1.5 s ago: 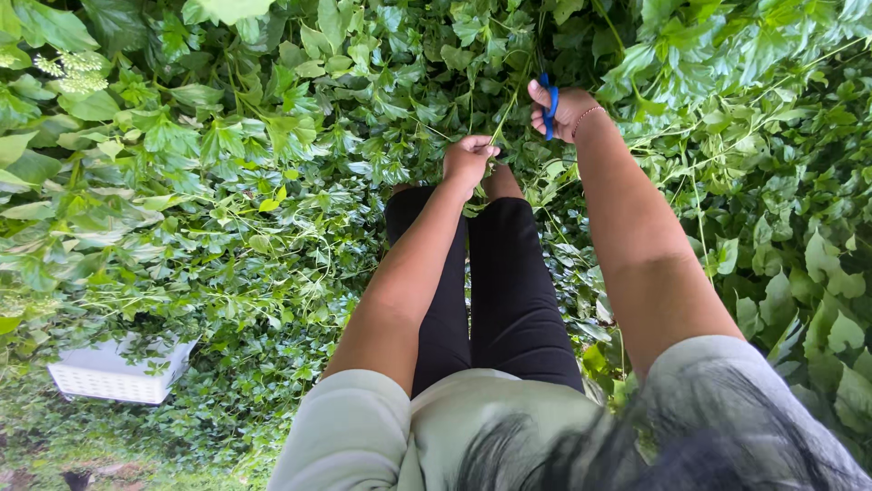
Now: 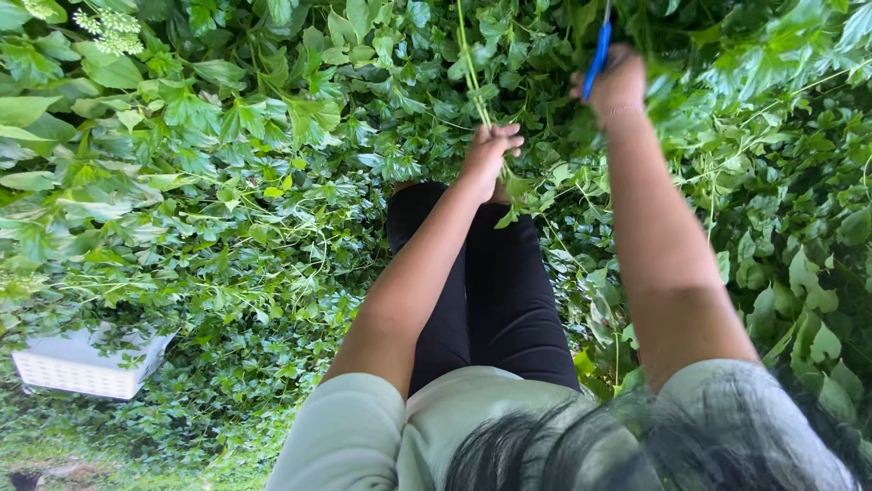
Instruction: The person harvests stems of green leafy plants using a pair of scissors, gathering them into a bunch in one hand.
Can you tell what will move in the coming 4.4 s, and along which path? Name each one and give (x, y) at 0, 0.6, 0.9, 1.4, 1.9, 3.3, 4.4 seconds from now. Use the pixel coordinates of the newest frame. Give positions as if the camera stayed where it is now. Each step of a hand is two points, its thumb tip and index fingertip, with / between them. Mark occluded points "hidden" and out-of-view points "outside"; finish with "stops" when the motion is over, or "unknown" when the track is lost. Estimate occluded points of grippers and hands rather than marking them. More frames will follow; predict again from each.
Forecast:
blue-handled scissors: (602, 41) (538, 100) (542, 107) (540, 110) (543, 96) (557, 242) (341, 278)
bunch of leafy green stems: (485, 120) (491, 98) (498, 104) (487, 104) (487, 114) (361, 142) (240, 231)
left hand: (504, 128)/(504, 131) (517, 97)/(501, 87) (514, 103)/(513, 106) (501, 99)/(503, 101) (502, 118)/(502, 120) (353, 175)/(356, 148) (213, 241)/(237, 254)
right hand: (584, 67)/(594, 60) (512, 122)/(520, 116) (524, 118)/(531, 129) (531, 111)/(526, 134) (530, 98)/(532, 116) (529, 260)/(543, 262) (247, 312)/(298, 266)

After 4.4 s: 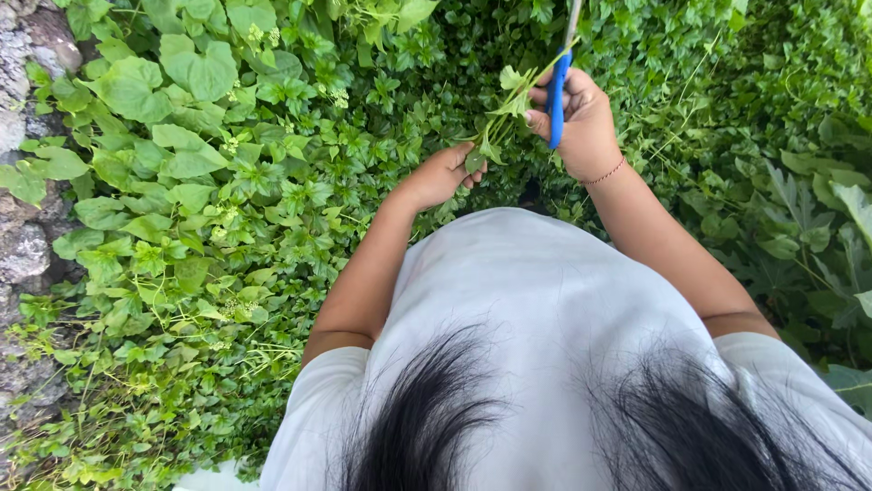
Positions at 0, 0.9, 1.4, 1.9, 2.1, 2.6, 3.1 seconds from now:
blue-handled scissors: (561, 68) (596, 55) (618, 59) (600, 65) (592, 69) (572, 75) (578, 82)
bunch of leafy green stems: (501, 117) (483, 126) (510, 133) (510, 140) (507, 147) (496, 157) (508, 142)
left hand: (473, 167)/(485, 168) (474, 159)/(482, 159) (476, 174)/(492, 183) (477, 178)/(491, 190) (463, 163)/(478, 159) (450, 118)/(459, 118) (492, 161)/(485, 165)
right hand: (526, 117)/(541, 85) (550, 91)/(569, 65) (569, 83)/(593, 58) (556, 95)/(575, 70) (550, 103)/(567, 78) (530, 119)/(544, 91) (537, 114)/(556, 90)

